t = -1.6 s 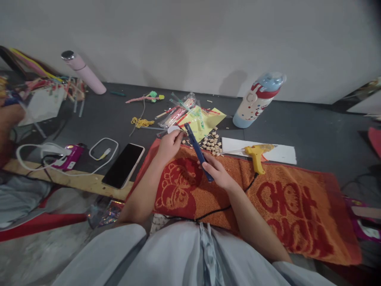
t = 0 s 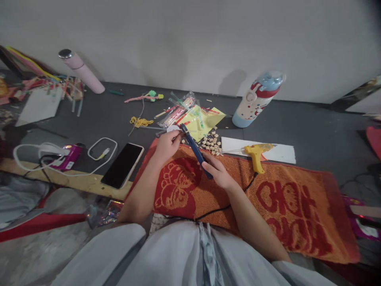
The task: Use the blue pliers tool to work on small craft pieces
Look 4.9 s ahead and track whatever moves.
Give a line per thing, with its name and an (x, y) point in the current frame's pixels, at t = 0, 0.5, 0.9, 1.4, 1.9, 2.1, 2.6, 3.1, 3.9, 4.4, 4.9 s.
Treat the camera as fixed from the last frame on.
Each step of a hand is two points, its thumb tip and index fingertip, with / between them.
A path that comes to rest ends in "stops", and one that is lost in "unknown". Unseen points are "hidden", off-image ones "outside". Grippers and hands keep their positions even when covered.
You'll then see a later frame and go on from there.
blue pliers: (196, 149) (195, 148) (197, 146) (199, 143) (199, 144) (199, 144) (200, 143) (200, 143) (199, 143) (200, 143) (198, 147)
small wooden stick piece: (185, 133) (183, 133) (188, 129) (195, 124) (193, 126) (194, 125) (196, 124) (196, 123) (196, 126) (196, 125) (191, 128)
left hand: (180, 136)/(182, 141) (182, 134)/(182, 140) (196, 138)/(197, 137) (209, 156)/(207, 140) (208, 154)/(205, 144) (208, 153)/(205, 144) (208, 152)/(205, 144) (207, 155)/(205, 144) (207, 155)/(203, 144) (208, 153)/(204, 144) (186, 132)/(188, 130)

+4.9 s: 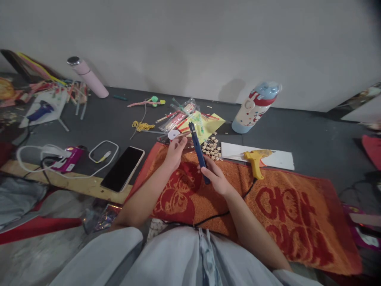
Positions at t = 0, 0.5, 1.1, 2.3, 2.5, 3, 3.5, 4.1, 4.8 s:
small wooden stick piece: (192, 133) (187, 137) (187, 138) (183, 138) (181, 136) (184, 136) stops
left hand: (187, 136)/(189, 135) (186, 136)/(188, 135) (185, 136)/(188, 135) (187, 137)/(182, 143) (186, 137)/(182, 139) (186, 137)/(185, 139) (186, 137)/(186, 139) (186, 137)/(185, 138) (185, 137)/(185, 144)
right hand: (201, 167)/(197, 157) (198, 174)/(194, 159) (197, 175)/(194, 157) (197, 174)/(200, 155) (197, 174)/(200, 155) (200, 170)/(201, 154) stops

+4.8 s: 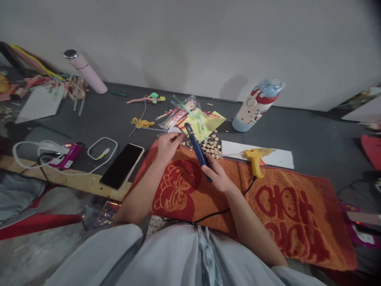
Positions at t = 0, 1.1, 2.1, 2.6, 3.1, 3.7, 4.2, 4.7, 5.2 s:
small wooden stick piece: (186, 134) (194, 130) (198, 126) (198, 126) (188, 133) (185, 135) stops
left hand: (186, 134)/(185, 141) (190, 136)/(190, 132) (209, 157)/(208, 150) (206, 152)/(203, 143) (185, 133)/(186, 133) (184, 134)/(184, 134) (185, 134)/(183, 135) stops

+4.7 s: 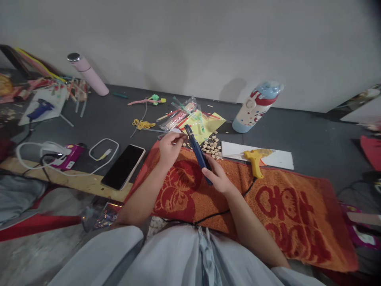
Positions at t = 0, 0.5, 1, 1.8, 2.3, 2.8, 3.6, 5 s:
blue pliers: (198, 153) (198, 153) (198, 152) (198, 152) (197, 151) (197, 153) (198, 151) (203, 145)
small wooden stick piece: (185, 136) (185, 135) (185, 136) (185, 136) (185, 136) (184, 136) (187, 135) (198, 127)
left hand: (185, 136)/(185, 138) (185, 137)/(185, 138) (184, 138)/(186, 137) (183, 137)/(183, 144) (183, 137)/(182, 145) (183, 138)/(182, 147) (182, 135)/(183, 141) (209, 154)/(206, 148)
right hand: (202, 168)/(199, 154) (202, 168)/(201, 153) (202, 168)/(201, 153) (203, 167)/(200, 154) (203, 167)/(199, 156) (203, 167)/(199, 155) (204, 165)/(199, 158) (207, 162)/(201, 152)

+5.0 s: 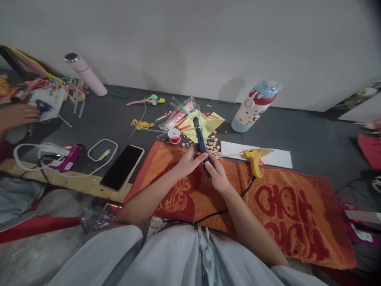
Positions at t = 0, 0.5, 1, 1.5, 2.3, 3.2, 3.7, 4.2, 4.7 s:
blue pliers: (202, 145) (198, 153) (196, 156) (200, 153) (200, 152) (197, 155) (196, 152) stops
small wooden stick piece: (197, 127) (188, 133) (185, 137) (181, 134) hidden (182, 132) (182, 136) stops
left hand: (208, 154)/(205, 147) (182, 132)/(186, 131) (185, 133)/(186, 135) (186, 136)/(184, 135) (177, 155)/(172, 159) (180, 133)/(183, 134) (178, 138)/(183, 137) (179, 138)/(182, 139) (179, 140)/(178, 146)
right hand: (206, 162)/(200, 152) (204, 167)/(198, 155) (203, 171)/(196, 156) (204, 166)/(198, 155) (204, 167)/(199, 154) (202, 169)/(197, 156) (202, 168)/(197, 156) (200, 166)/(196, 156) (200, 166)/(195, 158)

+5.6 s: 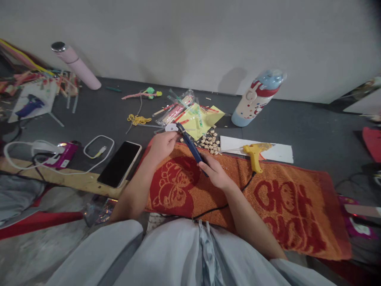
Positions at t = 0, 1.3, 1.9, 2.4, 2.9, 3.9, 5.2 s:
small wooden stick piece: (180, 133) hidden (179, 133) (180, 133) (189, 125) (189, 125) (180, 133)
left hand: (177, 136)/(175, 144) (173, 129)/(177, 133) (177, 136)/(179, 141) (177, 136)/(178, 141) (184, 132)/(182, 129) (206, 154)/(201, 145) (180, 130)/(181, 130)

